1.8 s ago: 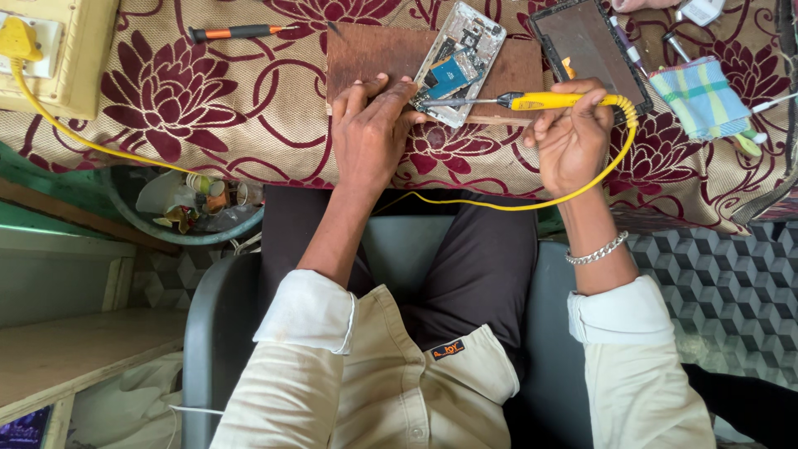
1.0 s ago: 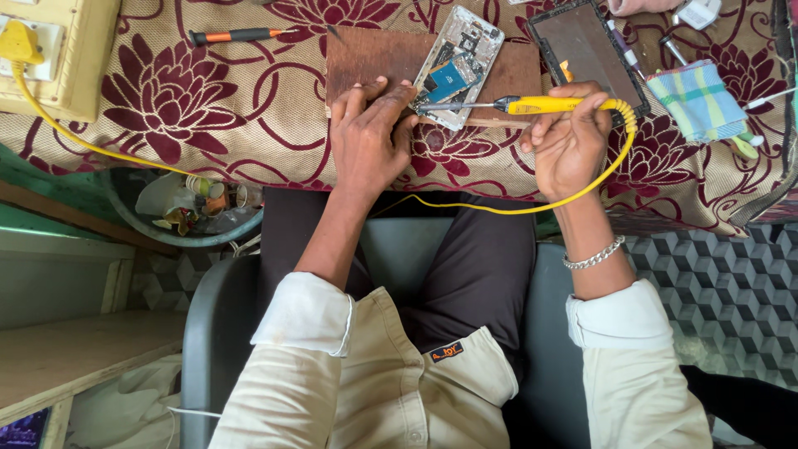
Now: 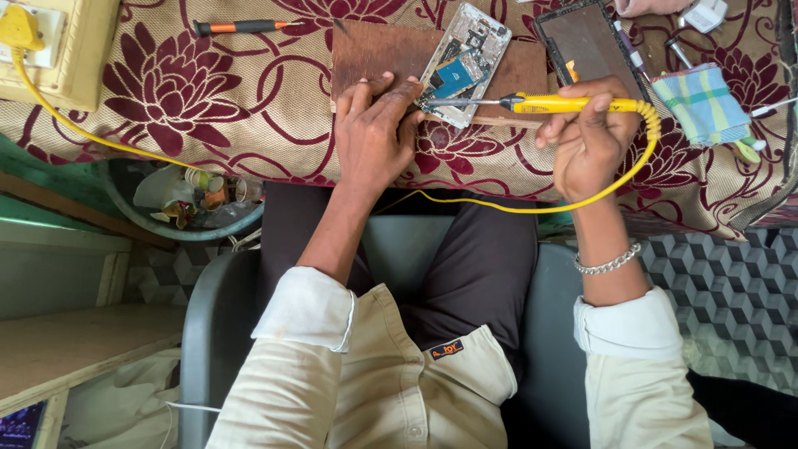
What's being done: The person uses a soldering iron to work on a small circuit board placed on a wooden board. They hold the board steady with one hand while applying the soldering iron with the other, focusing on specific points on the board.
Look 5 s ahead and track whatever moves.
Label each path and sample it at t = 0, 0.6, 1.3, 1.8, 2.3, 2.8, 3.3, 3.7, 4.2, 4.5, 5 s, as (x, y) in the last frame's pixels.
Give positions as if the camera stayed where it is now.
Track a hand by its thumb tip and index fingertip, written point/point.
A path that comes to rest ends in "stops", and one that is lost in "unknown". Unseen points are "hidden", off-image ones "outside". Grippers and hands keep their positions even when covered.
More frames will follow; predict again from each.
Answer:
yellow soldering iron: (544, 105) (530, 117) (528, 119) (525, 120) (503, 137) (585, 96) (591, 85) (599, 85) (591, 97) (585, 98) (582, 98)
left hand: (421, 111)/(418, 83) (422, 112)/(412, 77) (421, 112)/(411, 77) (421, 113)/(411, 78) (423, 115)/(413, 78) (444, 126)/(411, 81) (439, 116)/(417, 92) (431, 111)/(418, 94) (435, 117)/(418, 89) stops
right hand: (607, 96)/(572, 102) (566, 126)/(551, 118) (563, 127)/(552, 116) (551, 115)/(550, 119) (501, 134)/(516, 139) (640, 86)/(613, 99) (639, 78)/(612, 83) (663, 96)/(616, 81) (659, 104)/(610, 93) (651, 105)/(603, 92) (645, 102)/(600, 94)

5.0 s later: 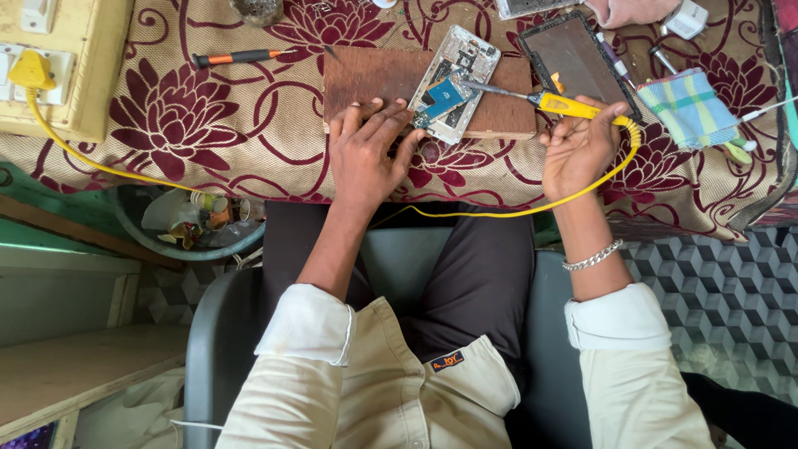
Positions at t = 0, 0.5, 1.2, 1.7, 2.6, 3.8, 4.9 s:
yellow soldering iron: (566, 106) (565, 108) (565, 108) (568, 110) (563, 109) (556, 108) (548, 110)
right hand: (626, 107)/(583, 101) (626, 105)/(583, 104) (625, 109)/(584, 103) (630, 113)/(588, 105) (601, 103)/(580, 106) (606, 109)/(573, 105) (592, 111)/(562, 104)

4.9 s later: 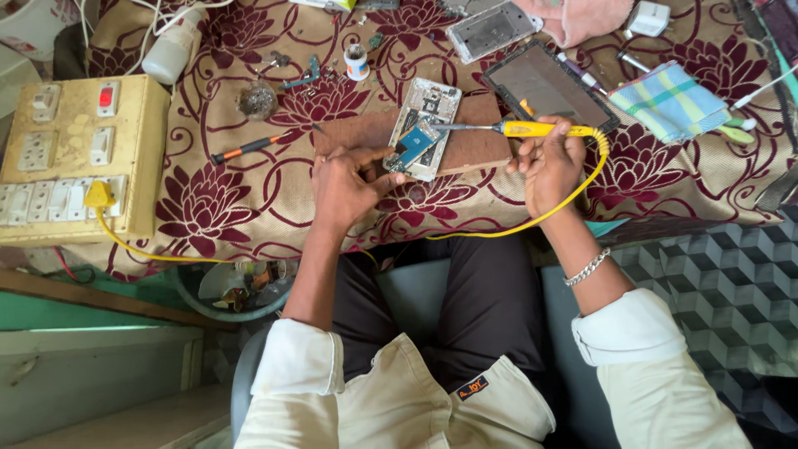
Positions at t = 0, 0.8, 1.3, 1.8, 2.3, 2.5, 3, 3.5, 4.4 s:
left hand: (406, 181)/(391, 152) (400, 171)/(384, 153) (385, 170)/(375, 146) (339, 158)/(343, 160) (345, 162)/(352, 162) (320, 132)/(358, 155) (334, 147)/(340, 123) (324, 132)/(316, 105) (315, 166)/(314, 134)

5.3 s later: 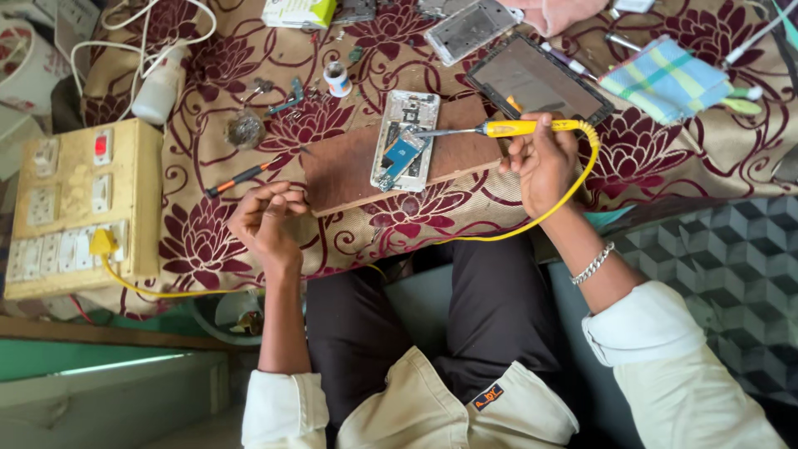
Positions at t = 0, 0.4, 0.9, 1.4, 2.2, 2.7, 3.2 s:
yellow soldering iron: (509, 127) (500, 130) (499, 127) (500, 128) (524, 118) (528, 112) (530, 132)
small blue circuit board: (400, 156) (400, 156) (392, 154) (386, 159) (386, 160) (387, 155) (393, 179)
opened white phone chassis: (405, 141) (405, 141) (397, 138) (393, 144) (391, 147) (393, 158) (393, 158)
left hand: (278, 195)/(283, 186) (374, 190)/(344, 167) (419, 186)/(353, 146) (415, 200)/(339, 149) (368, 197)/(352, 174) (359, 178)/(354, 171) (390, 213)/(356, 187)
right hand: (549, 116)/(525, 119) (542, 117)/(518, 122) (542, 114)/(517, 118) (541, 114)/(516, 119) (570, 102)/(534, 109) (578, 98)/(540, 104) (578, 115)/(542, 120)

